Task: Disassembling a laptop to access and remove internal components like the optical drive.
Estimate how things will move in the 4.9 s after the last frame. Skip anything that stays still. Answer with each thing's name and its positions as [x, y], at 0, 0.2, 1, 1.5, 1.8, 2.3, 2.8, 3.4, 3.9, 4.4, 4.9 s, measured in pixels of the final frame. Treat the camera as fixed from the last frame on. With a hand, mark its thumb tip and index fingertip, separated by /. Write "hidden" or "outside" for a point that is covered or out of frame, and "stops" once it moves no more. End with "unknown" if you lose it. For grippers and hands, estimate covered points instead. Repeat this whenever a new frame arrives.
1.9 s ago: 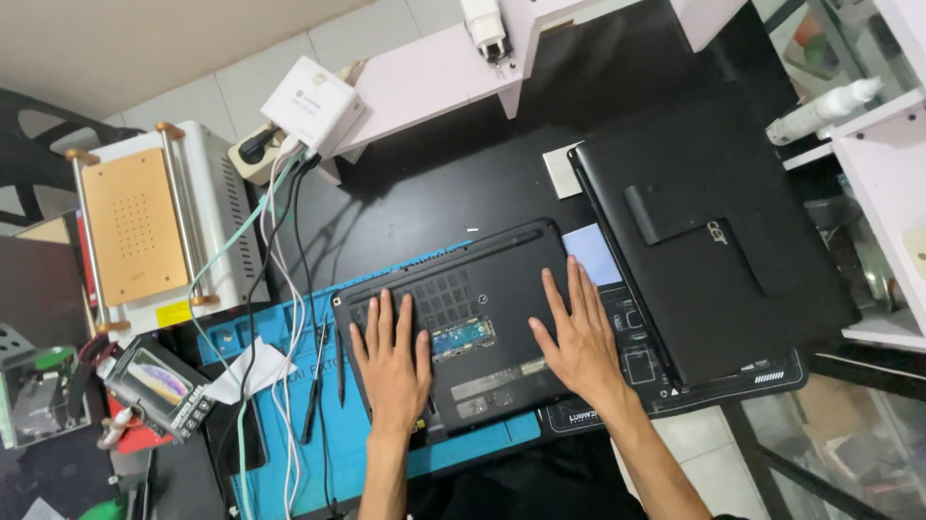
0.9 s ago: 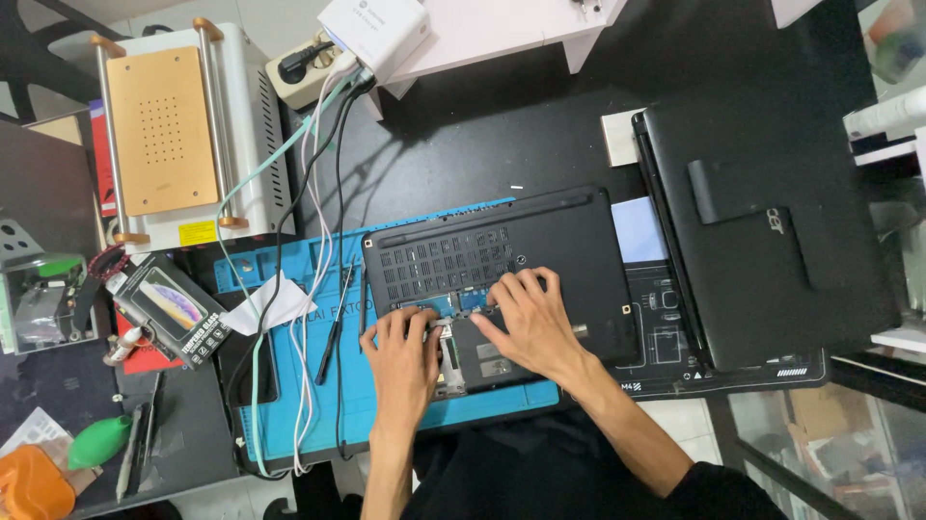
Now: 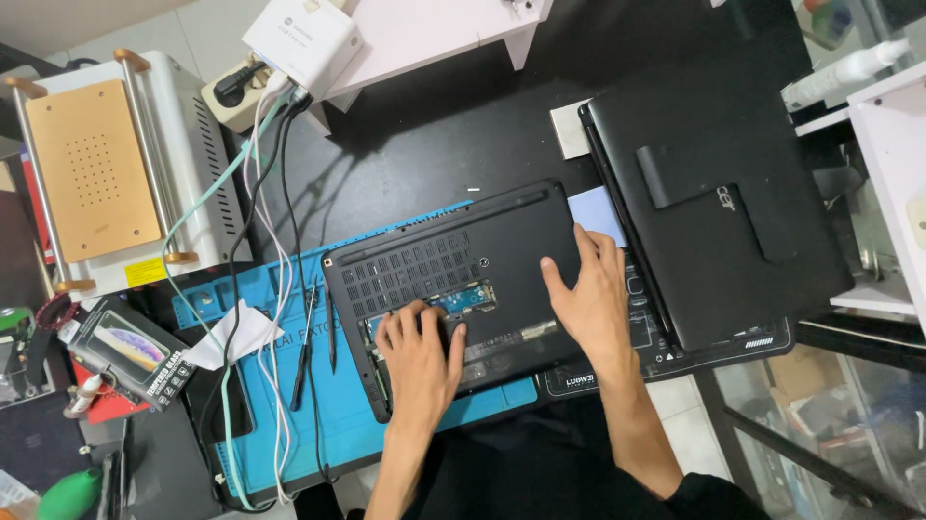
left hand: [463, 327]/[440, 309] [465, 322]/[440, 316] [473, 322]/[441, 315] [476, 322]/[442, 313] [476, 323]/[441, 312] [476, 324]/[441, 314] [495, 321]/[481, 286] [612, 341]/[603, 288] [619, 336]/[617, 260] [604, 307]/[600, 281] [612, 291]/[605, 269]
right hand: [547, 262]/[581, 225] [553, 254]/[581, 227] [564, 237]/[578, 225] [559, 226]/[578, 228] [560, 220]/[576, 230] [560, 203]/[575, 226] [583, 197]/[584, 236] [618, 200]/[593, 193] [632, 257]/[613, 240] [571, 331]/[604, 298] [547, 325]/[610, 289]

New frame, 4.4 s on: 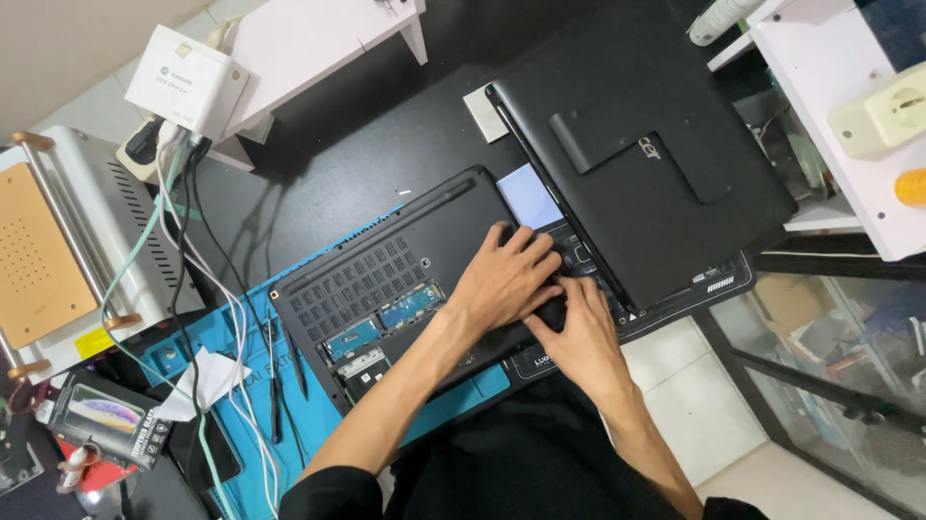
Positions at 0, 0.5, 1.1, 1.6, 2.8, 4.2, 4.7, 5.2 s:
black laptop with open bottom service bay: [421, 298] [422, 294] [425, 294] [421, 294] [422, 296] [413, 311] stops
left hand: [555, 288]/[546, 263] [564, 268]/[553, 247] [569, 252]/[560, 238] [590, 252]/[560, 239] [574, 260]/[559, 244] [465, 400]/[428, 324] [460, 405]/[428, 325] [459, 407]/[434, 333]
right hand: [528, 318]/[557, 278] [503, 316]/[561, 267] [516, 309]/[572, 247] [531, 316]/[588, 242] [518, 319]/[572, 235] [524, 279]/[555, 291] [524, 270]/[557, 297] [548, 264]/[537, 263]

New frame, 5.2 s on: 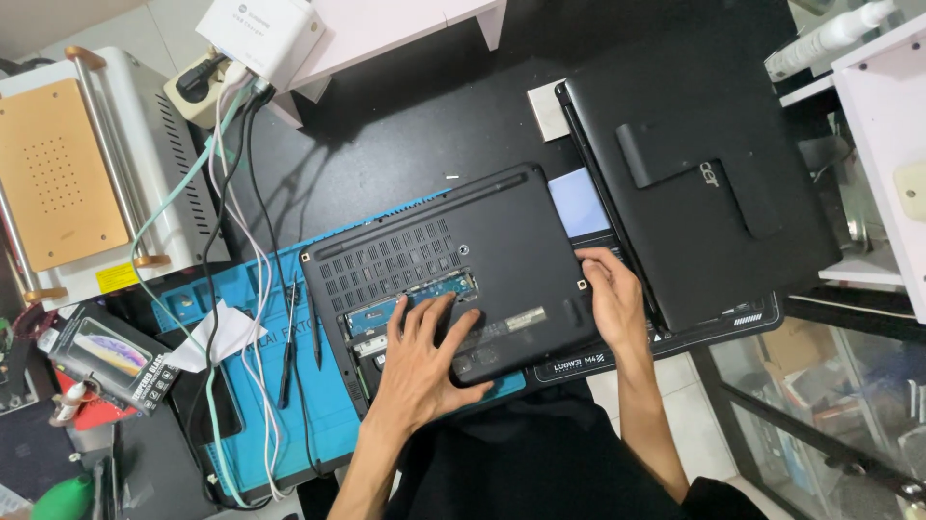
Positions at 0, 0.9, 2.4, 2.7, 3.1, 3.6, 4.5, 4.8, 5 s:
left hand: [485, 389]/[472, 312] [470, 390]/[461, 318] stops
right hand: [589, 261]/[575, 259] [565, 268]/[574, 239] [570, 267]/[571, 260] stops

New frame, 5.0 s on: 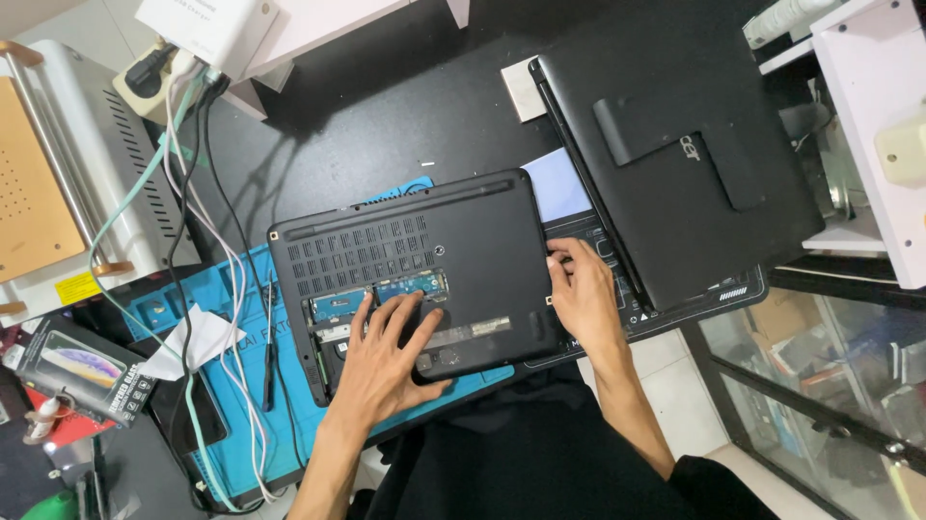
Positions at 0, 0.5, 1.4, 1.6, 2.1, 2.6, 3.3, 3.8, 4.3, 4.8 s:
right hand: [549, 260]/[549, 247] [551, 261]/[550, 249] [554, 260]/[555, 259] [553, 261]/[554, 260] [554, 261]/[556, 261] [552, 261]/[556, 261] [552, 261]/[562, 239] [553, 260]/[570, 230] [553, 260]/[574, 229] [554, 261]/[578, 228]

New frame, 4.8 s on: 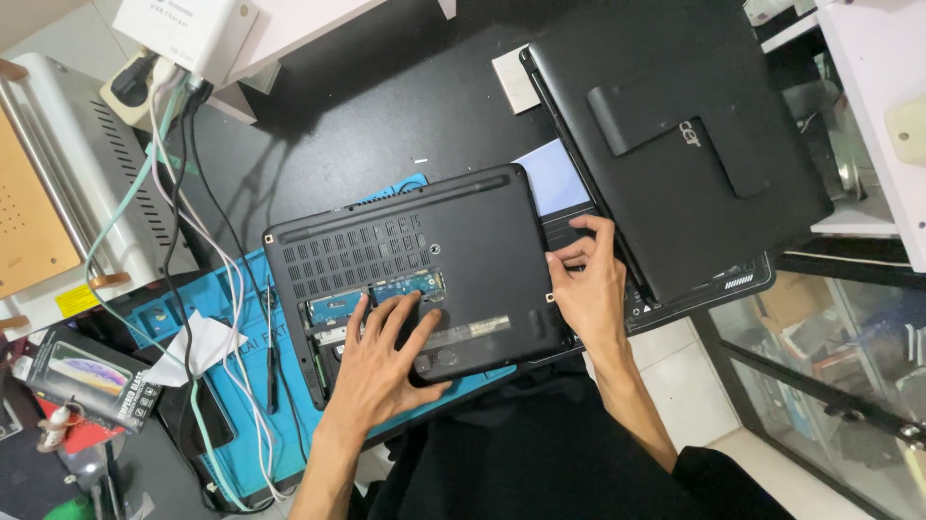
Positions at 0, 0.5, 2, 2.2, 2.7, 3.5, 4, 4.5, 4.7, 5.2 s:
silver optical drive with yellow label: hidden hidden [552, 241] [564, 254] [565, 249] [570, 272] [571, 277] [578, 288] [584, 294] [611, 343]
left hand: [444, 387]/[433, 312] [442, 390]/[432, 314] [440, 389]/[430, 314] [442, 389]/[430, 314] [441, 393]/[431, 314] [430, 395]/[425, 316] [426, 399]/[428, 312] [416, 404]/[423, 315] [408, 404]/[419, 314] [408, 403]/[420, 313]
right hand: [551, 257]/[576, 222] [550, 256]/[566, 213] [569, 261]/[572, 255] [588, 273]/[583, 268] [579, 270]/[588, 258] [599, 310]/[593, 296] [595, 319]/[589, 307] [616, 329]/[606, 313] [628, 330]/[618, 314] [667, 362]/[653, 351]

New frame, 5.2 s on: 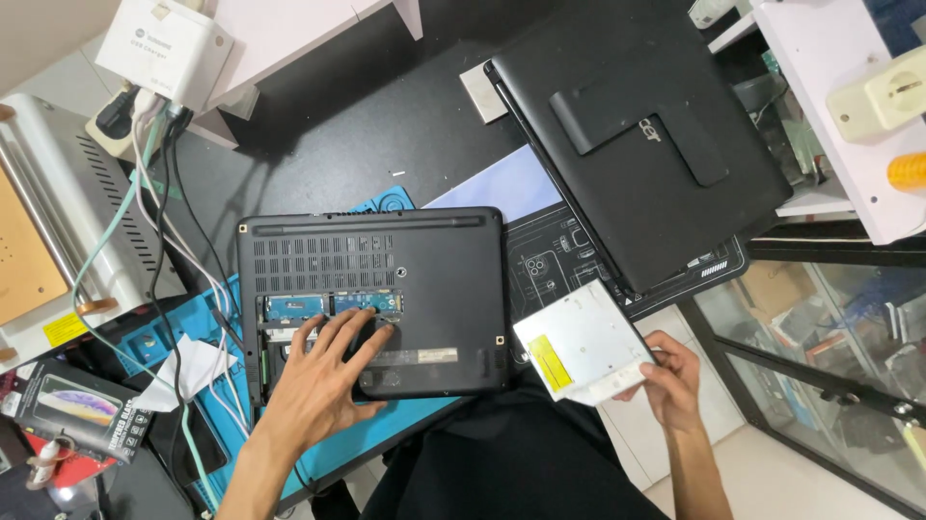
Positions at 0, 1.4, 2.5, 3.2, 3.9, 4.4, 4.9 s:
black laptop with open bottom service bay: [373, 306] [378, 315] [368, 316] [362, 290] stops
silver optical drive with yellow label: [584, 344] [630, 113] [617, 115] stops
left hand: [382, 412]/[389, 321] [286, 343]/[250, 318] [267, 353]/[237, 341] [271, 367]/[242, 355] [274, 373]/[237, 360] [258, 366]/[220, 358] [262, 361]/[238, 359]
right hand: [641, 360]/[628, 350] [663, 173]/[678, 165] [484, 287]/[493, 254] [469, 233]/[476, 189] [477, 222]/[480, 197] [470, 228]/[470, 205] [469, 229]/[469, 201]

